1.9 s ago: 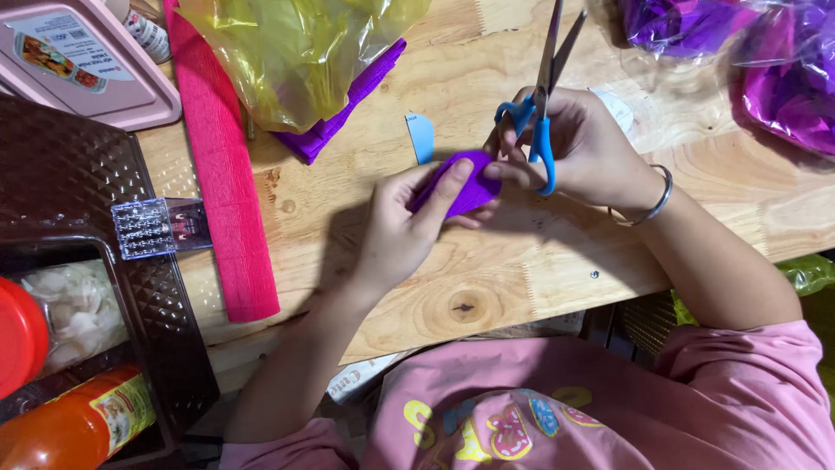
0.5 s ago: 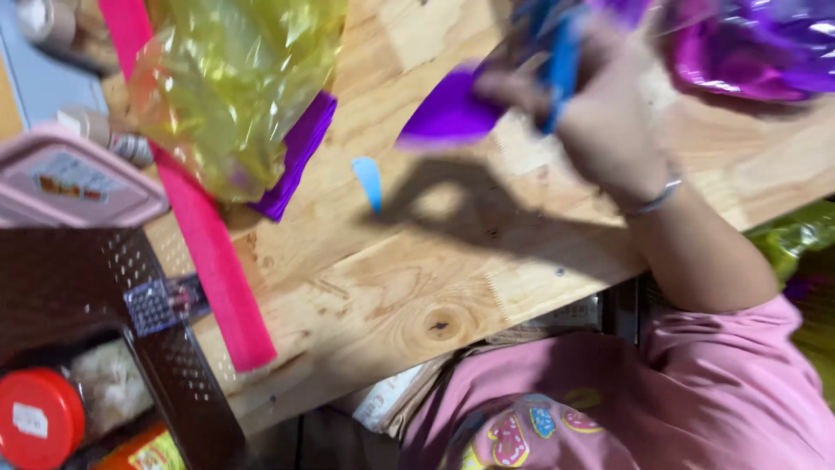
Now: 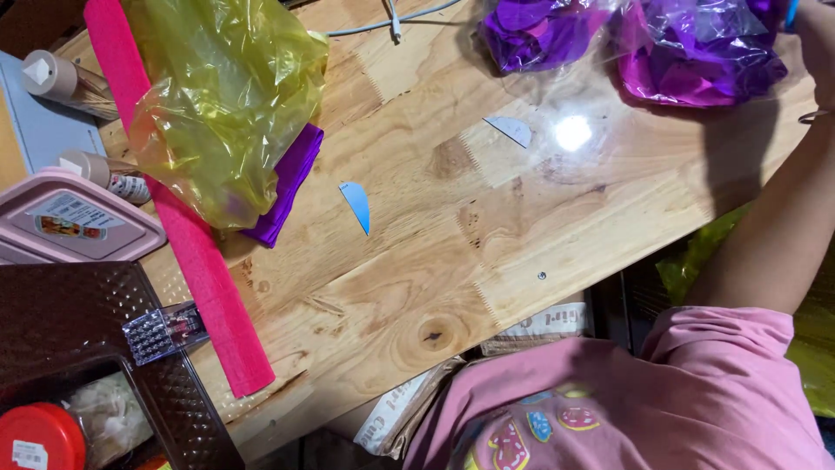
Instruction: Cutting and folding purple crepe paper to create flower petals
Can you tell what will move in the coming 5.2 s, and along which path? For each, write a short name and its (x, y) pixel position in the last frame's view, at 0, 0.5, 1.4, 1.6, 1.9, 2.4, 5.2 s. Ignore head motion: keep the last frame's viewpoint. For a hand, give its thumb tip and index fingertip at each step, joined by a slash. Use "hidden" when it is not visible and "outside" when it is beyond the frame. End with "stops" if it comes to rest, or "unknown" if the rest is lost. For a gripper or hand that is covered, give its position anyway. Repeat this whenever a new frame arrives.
blue-handled scissors: (545, 41) (595, 19) (442, 145) (449, 135) (448, 127) (443, 106) (531, 73)
purple crepe paper petal: hidden (377, 388) (390, 216) (394, 211) (393, 207) (389, 205) hidden

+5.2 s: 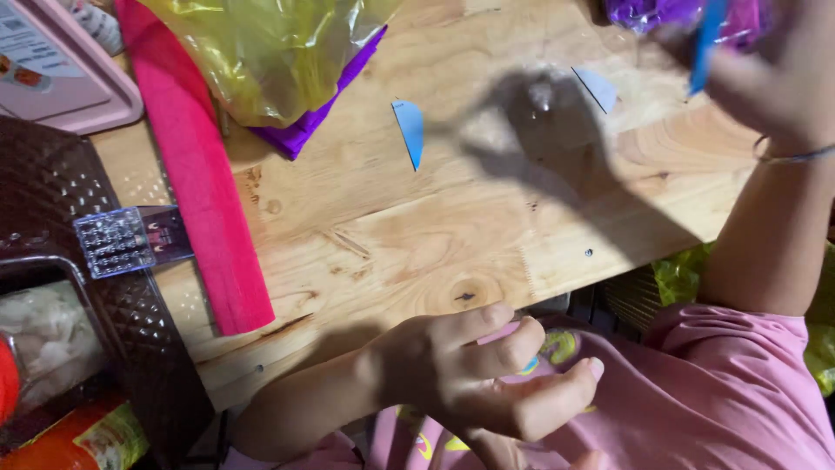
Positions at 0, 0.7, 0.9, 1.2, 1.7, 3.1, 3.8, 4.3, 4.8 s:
blue-handled scissors: (708, 39) (509, 109) (511, 97) stops
purple crepe paper strip: hidden hidden hidden hidden hidden (491, 169) (480, 157) (475, 146) (470, 148)
left hand: (583, 390)/(591, 365) (330, 114)/(327, 60) (329, 101)/(311, 66) (309, 110)/(304, 69) (301, 94)/(294, 104) (446, 160)/(450, 136) (464, 173)/(451, 128) (460, 159)/(455, 139) (459, 156)/(457, 147)
right hand: (654, 41)/(688, 7) (536, 130)/(544, 97) (554, 161)/(556, 96) (653, 359)/(596, 399) (640, 386)/(632, 372) (504, 125)/(493, 107) (520, 148)/(493, 149) (548, 125)/(497, 107) (498, 150)/(497, 141)

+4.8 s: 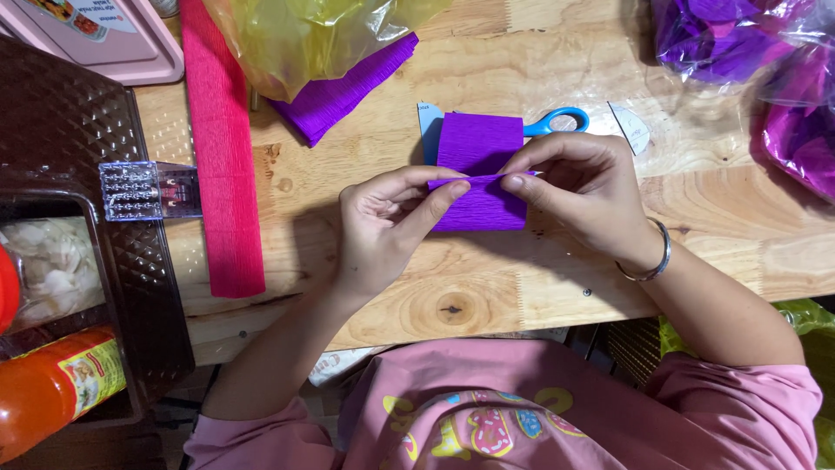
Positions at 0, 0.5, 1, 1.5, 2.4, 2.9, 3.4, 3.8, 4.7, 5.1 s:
purple crepe paper strip: (479, 175) (485, 173) (481, 163) (474, 138) (480, 114) (463, 116) (475, 119) (473, 125) (469, 107) (476, 122)
left hand: (463, 181)/(464, 172) (477, 193)/(481, 188) (480, 198)/(482, 185) (476, 198)/(471, 188) (454, 173)/(452, 162) (463, 181)/(464, 170) (474, 196)/(476, 184) (476, 211)/(474, 198) (447, 177)/(439, 169) (465, 194)/(468, 161)
right hand: (508, 181)/(509, 172) (492, 195)/(498, 183) (490, 201)/(496, 189) (491, 193)/(497, 181) (507, 175)/(509, 165) (494, 189)/(494, 173) (489, 203)/(492, 188) (488, 212)/(491, 200) (550, 156)/(535, 113) (509, 173)/(510, 162)

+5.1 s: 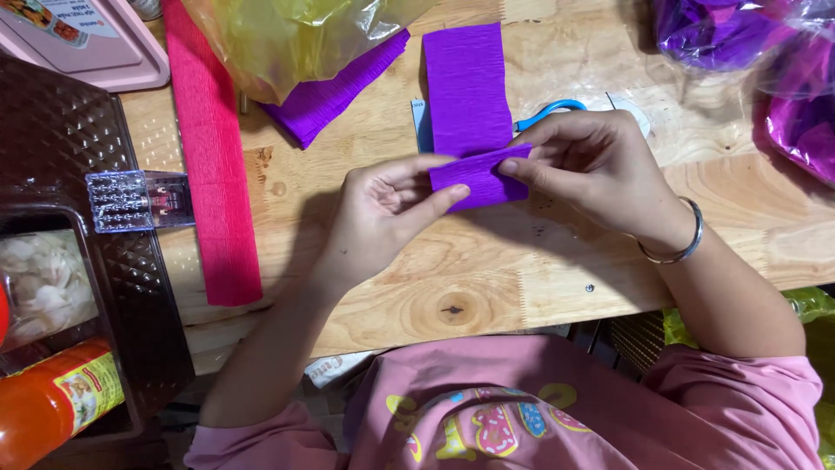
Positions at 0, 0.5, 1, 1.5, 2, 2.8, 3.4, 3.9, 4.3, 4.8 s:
purple crepe paper strip: (471, 120) (473, 130) (477, 138) (474, 125) (501, 141) (513, 136) (521, 133) (512, 136) (498, 157) (484, 162)
left hand: (462, 195)/(463, 161) (449, 186)/(463, 162) (423, 174)/(454, 161) (453, 193)/(458, 167) (469, 190)/(471, 174) (479, 200)/(481, 188) (451, 181)/(453, 169) (462, 188)/(466, 166) (463, 183)/(469, 162) (440, 179)/(459, 150)
right hand: (506, 172)/(507, 160) (518, 172)/(503, 154) (538, 167)/(515, 161) (506, 194)/(503, 160) (534, 199)/(520, 187) (537, 205)/(533, 197) (566, 177)/(550, 160) (537, 188)/(523, 176) (527, 173)/(521, 153) (526, 168)/(514, 147)

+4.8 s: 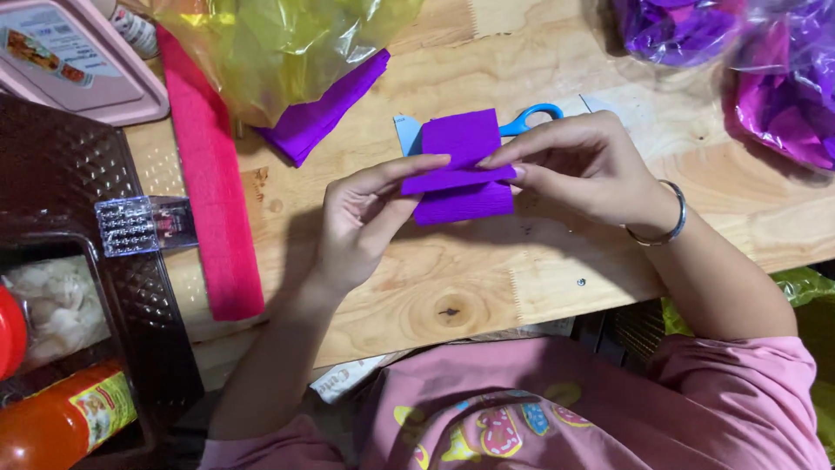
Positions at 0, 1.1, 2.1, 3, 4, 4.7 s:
purple crepe paper strip: (462, 168) (458, 172) (457, 186) (459, 198) (452, 176) (458, 185)
left hand: (421, 187)/(437, 159) (434, 194)/(446, 169) (431, 192)/(440, 167) (414, 190)/(433, 168) (452, 200)/(453, 187) (438, 193)/(451, 182)
right hand: (503, 171)/(489, 152) (496, 176)/(495, 158) (492, 198)/(479, 149) (508, 179)/(492, 169) (470, 190)/(467, 187) (490, 182)/(480, 173)

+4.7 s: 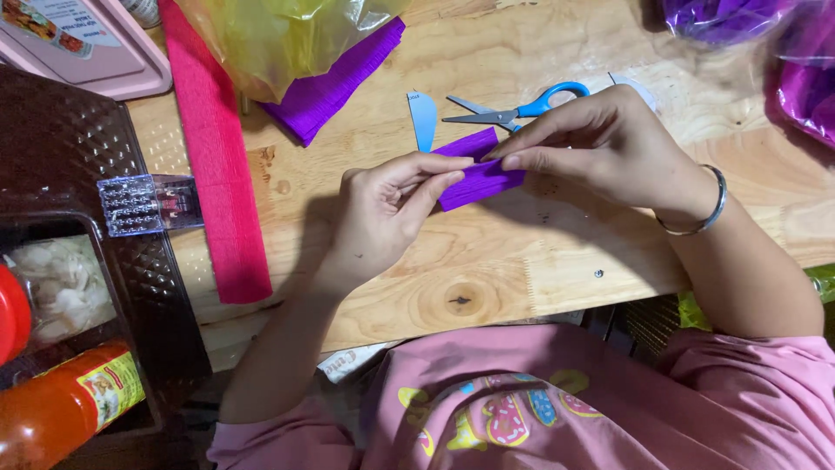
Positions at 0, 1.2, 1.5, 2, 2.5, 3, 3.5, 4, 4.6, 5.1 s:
blue-handled scissors: (514, 116) (514, 116) (514, 116) (514, 116) (514, 116) (514, 116) (514, 116) (514, 116) (525, 119) (607, 136)
purple crepe paper strip: (475, 170) (497, 162) (494, 166) (486, 156) (437, 93) (474, 108) (476, 118) (474, 102) (446, 125) (456, 118)
left hand: (453, 178)/(467, 166) (474, 173)/(479, 146) (475, 173)/(481, 148) (471, 163)/(470, 141) (404, 134)/(405, 101) (458, 168)/(447, 141) (465, 174)/(469, 161) (445, 161)/(399, 107) (460, 169)/(466, 128) (466, 188)/(467, 136)
right hand: (509, 166)/(498, 157) (446, 202)/(467, 124) (440, 207)/(460, 128) (457, 229)/(485, 96) (551, 154)/(689, 62) (487, 170)/(491, 144) (488, 171)/(478, 142) (505, 149)/(513, 150) (567, 137)/(570, 112) (644, 163)/(614, 143)

